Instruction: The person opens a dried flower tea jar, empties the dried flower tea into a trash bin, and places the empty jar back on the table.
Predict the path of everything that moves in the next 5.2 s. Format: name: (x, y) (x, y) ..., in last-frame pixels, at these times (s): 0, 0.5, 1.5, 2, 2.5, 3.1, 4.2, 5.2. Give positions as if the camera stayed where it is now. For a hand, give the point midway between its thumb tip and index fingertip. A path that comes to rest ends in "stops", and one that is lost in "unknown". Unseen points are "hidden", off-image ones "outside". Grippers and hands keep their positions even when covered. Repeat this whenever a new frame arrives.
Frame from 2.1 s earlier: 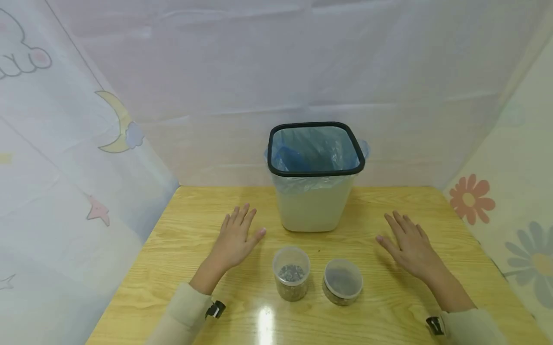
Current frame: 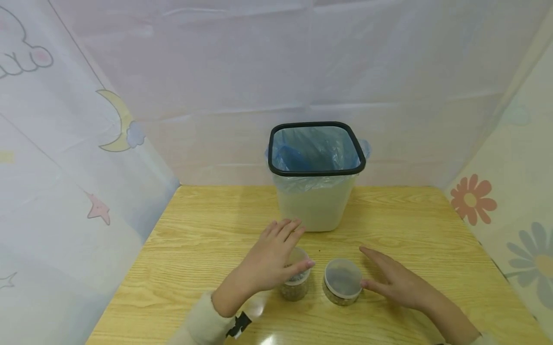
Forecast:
short clear jar of dried flower tea: (342, 288) (342, 288) (344, 290) (347, 291) (350, 291) (351, 283) (348, 278) (350, 276)
translucent round screw lid: (344, 277) (344, 277) (345, 280) (347, 282) (350, 281) (351, 273) (348, 267) (350, 265)
left hand: (316, 245) (333, 254) (358, 277) (364, 286) (363, 288) (368, 279) (366, 268) (367, 266)
right hand: (367, 265) (363, 276) (354, 285) (349, 283) (353, 281) (356, 275) (354, 269) (351, 268)

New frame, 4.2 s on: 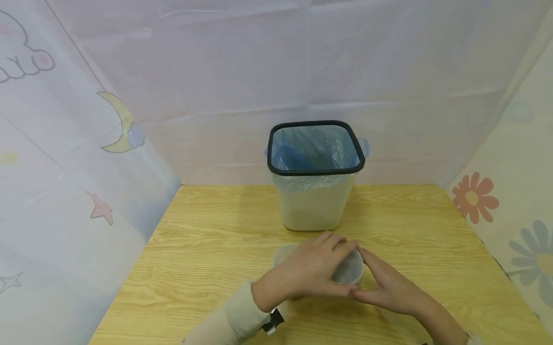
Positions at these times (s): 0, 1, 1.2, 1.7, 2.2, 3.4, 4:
translucent round screw lid: (347, 266) (349, 264) (351, 264) (352, 263) (353, 257) (348, 263) (347, 265)
left hand: (365, 267) (366, 265) (367, 265) (368, 264) (365, 256) (371, 274) (368, 274)

